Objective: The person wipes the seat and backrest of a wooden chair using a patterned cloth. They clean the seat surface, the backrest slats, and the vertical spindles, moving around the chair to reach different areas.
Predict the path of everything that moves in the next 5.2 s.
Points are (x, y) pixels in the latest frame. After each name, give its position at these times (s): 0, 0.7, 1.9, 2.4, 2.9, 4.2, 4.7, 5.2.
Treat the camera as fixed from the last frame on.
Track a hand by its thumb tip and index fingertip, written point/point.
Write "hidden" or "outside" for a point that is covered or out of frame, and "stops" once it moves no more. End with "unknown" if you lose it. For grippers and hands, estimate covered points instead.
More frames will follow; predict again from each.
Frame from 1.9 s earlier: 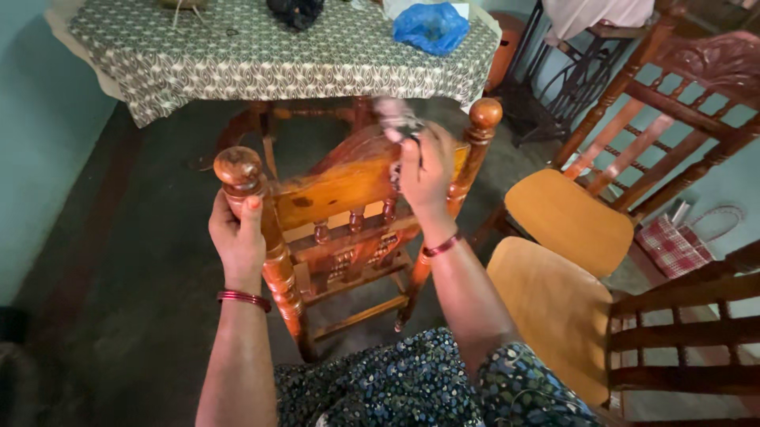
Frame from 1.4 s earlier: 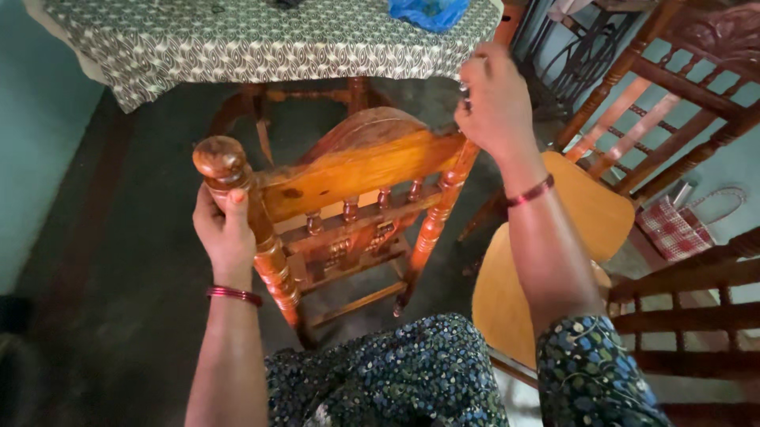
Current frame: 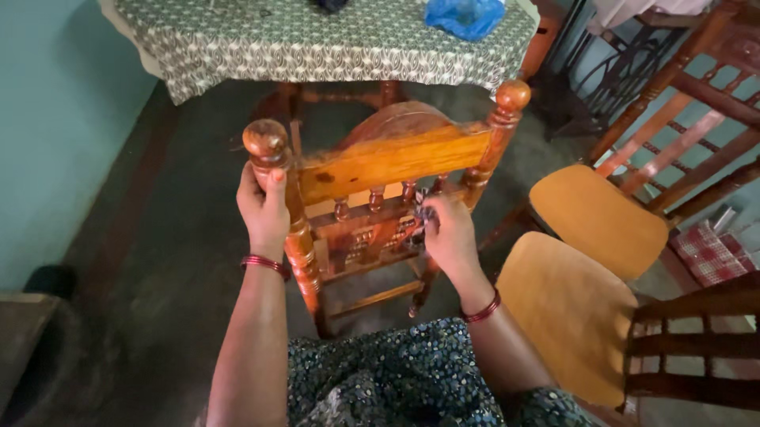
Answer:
wooden chair with ball-topped posts: (370, 218) (369, 219) (373, 205) (367, 198) (371, 206) (368, 212) (375, 202) (379, 204)
black and pink patterned cloth: (422, 213) (408, 211) (365, 165) (395, 192) (417, 211) (422, 150) (499, 124) (447, 225)
left hand: (276, 171)/(270, 152) (281, 171)/(272, 153) (280, 169)/(272, 156) (290, 169)/(279, 151) (292, 170)/(281, 155) (288, 174)/(277, 158) (295, 174)/(282, 158) (298, 179)/(284, 163)
right hand: (432, 213)/(427, 198) (412, 228)/(401, 205) (297, 190)/(298, 146) (454, 153)/(482, 128) (425, 206)/(441, 175) (401, 182)/(426, 141) (454, 145)/(481, 116) (449, 217)/(458, 202)

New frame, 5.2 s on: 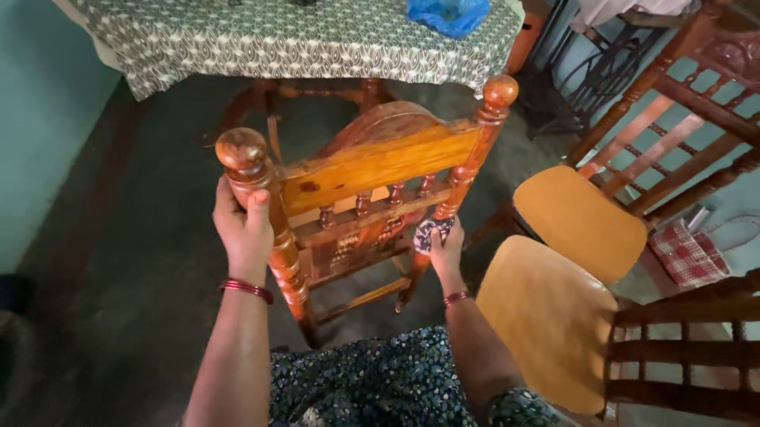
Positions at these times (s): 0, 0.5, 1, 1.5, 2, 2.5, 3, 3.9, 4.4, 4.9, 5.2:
wooden chair with ball-topped posts: (359, 219) (366, 217) (342, 183) (331, 181) (323, 178) (329, 180) (328, 179) (328, 172) (330, 176) (321, 180) (319, 180)
black and pink patterned cloth: (432, 232) (436, 229) (422, 202) (418, 191) (318, 186) (311, 244) (302, 238) (203, 223) (239, 164) (328, 123) (332, 131)
left hand: (263, 196)/(249, 175) (301, 265)/(285, 254) (252, 205)/(253, 222) (236, 187)/(236, 207) (236, 194)/(234, 208) (233, 191)/(228, 206) (233, 188)/(230, 207) (202, 221)/(204, 208) (262, 225)/(196, 194) (250, 196)/(178, 170) (260, 197)/(178, 173)
right hand: (435, 224)/(443, 208) (429, 213)/(448, 194) (416, 178)/(430, 175) (407, 162)/(431, 169) (296, 212)/(315, 176) (311, 259)/(306, 239) (304, 245)/(287, 233) (230, 254)/(209, 226) (230, 191)/(247, 159) (332, 155)/(321, 123) (323, 169)/(328, 136)

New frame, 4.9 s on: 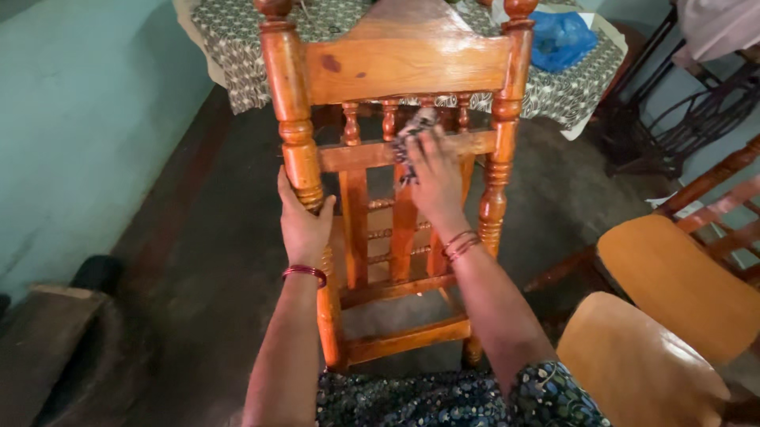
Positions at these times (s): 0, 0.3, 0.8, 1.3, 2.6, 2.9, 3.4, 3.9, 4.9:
black and pink patterned cloth: (417, 136) (419, 145) (399, 266) (448, 183) (445, 219) (442, 257) (488, 190) (485, 282) (482, 248)
right hand: (415, 168)/(411, 136) (404, 180)/(415, 149) (396, 290)/(385, 269) (421, 209)/(417, 183) (430, 235)/(451, 213) (437, 264)/(450, 238) (476, 209)/(482, 178) (477, 296)/(478, 271) (467, 267)/(480, 244)

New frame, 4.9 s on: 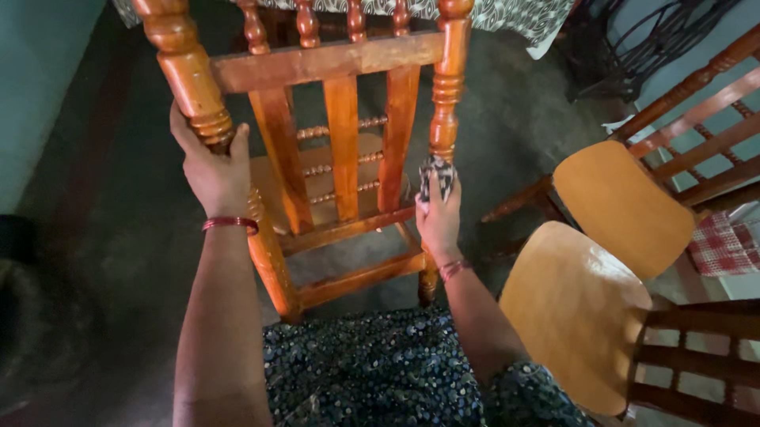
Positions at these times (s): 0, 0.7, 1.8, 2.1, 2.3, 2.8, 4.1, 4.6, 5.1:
black and pink patterned cloth: (436, 178) (317, 231) (291, 128) (310, 205) (310, 178) (311, 118) (450, 70) (451, 63) (415, 59)
left hand: (246, 129)/(174, 98) (250, 127)/(190, 106) (246, 128)/(189, 105) (243, 126)/(187, 105) (243, 126)/(187, 104) (246, 127)/(195, 108) (257, 171)/(235, 177) (258, 173)/(240, 185) (247, 173)/(238, 183)
right hand: (420, 199)/(434, 173) (318, 258)/(311, 234) (283, 169)/(274, 132) (317, 229)/(300, 203) (315, 200)/(302, 174) (313, 145)/(304, 128) (425, 84)/(475, 46) (428, 81)/(482, 44) (386, 84)/(415, 43)

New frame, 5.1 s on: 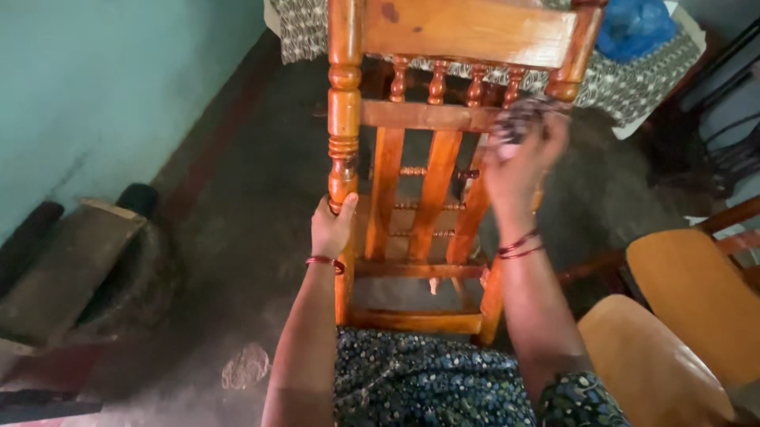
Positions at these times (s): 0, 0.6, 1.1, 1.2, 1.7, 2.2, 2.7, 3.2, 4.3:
wooden chair with ball-topped posts: (439, 166) (440, 168) (444, 162) (445, 162) (441, 162) (435, 179) (430, 184) (432, 182) (433, 171)
black and pink patterned cloth: (522, 125) (373, 253) (342, 164) (339, 186) (362, 255) (347, 275) (416, 322) (389, 271) (455, 141)
left hand: (356, 192)/(344, 199) (347, 197)/(348, 201) (300, 189)/(343, 180) (297, 192)/(340, 185) (325, 204)/(345, 204) (354, 215)/(328, 200) (358, 232)/(361, 203) (365, 234)/(366, 208) (368, 230)/(369, 205)
right hand: (491, 140)/(527, 112) (377, 267)/(365, 244) (318, 195)/(316, 158) (319, 212)/(314, 183) (349, 271)/(357, 240) (320, 282)/(329, 264) (417, 335)/(414, 321) (387, 299)/(387, 282) (430, 176)/(454, 150)

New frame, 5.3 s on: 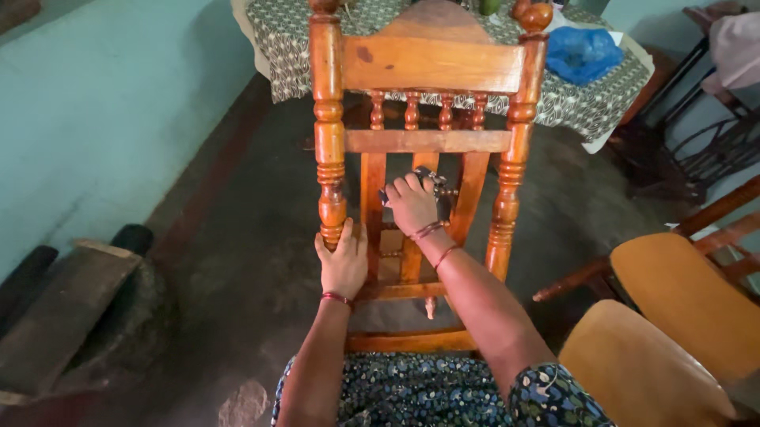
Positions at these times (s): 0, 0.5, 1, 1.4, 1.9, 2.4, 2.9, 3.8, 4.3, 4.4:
wooden chair with ball-topped posts: (419, 190) (425, 187) (426, 187) (429, 187) (437, 170) (433, 179) (432, 180) stops
black and pink patterned cloth: (422, 186) (378, 109) (475, 111) (513, 107) (404, 28) (495, 46) (538, 56) (523, 215) (522, 139) (515, 151)
left hand: (362, 249)/(362, 227) (362, 250)/(364, 226) (364, 249)/(364, 227) (373, 244)/(369, 220) (405, 133)/(378, 117) (401, 140)/(370, 132) (399, 138)/(369, 129) (392, 156)/(366, 109) stops
right hand: (388, 200)/(390, 191) (359, 156)/(363, 118) (472, 141)/(475, 115) (501, 116)/(517, 108) (356, 64)/(348, 23) (481, 7)/(494, 5) (532, 53)/(554, 24) (505, 222)/(520, 207) (503, 134)/(539, 115) (495, 159)/(524, 135)

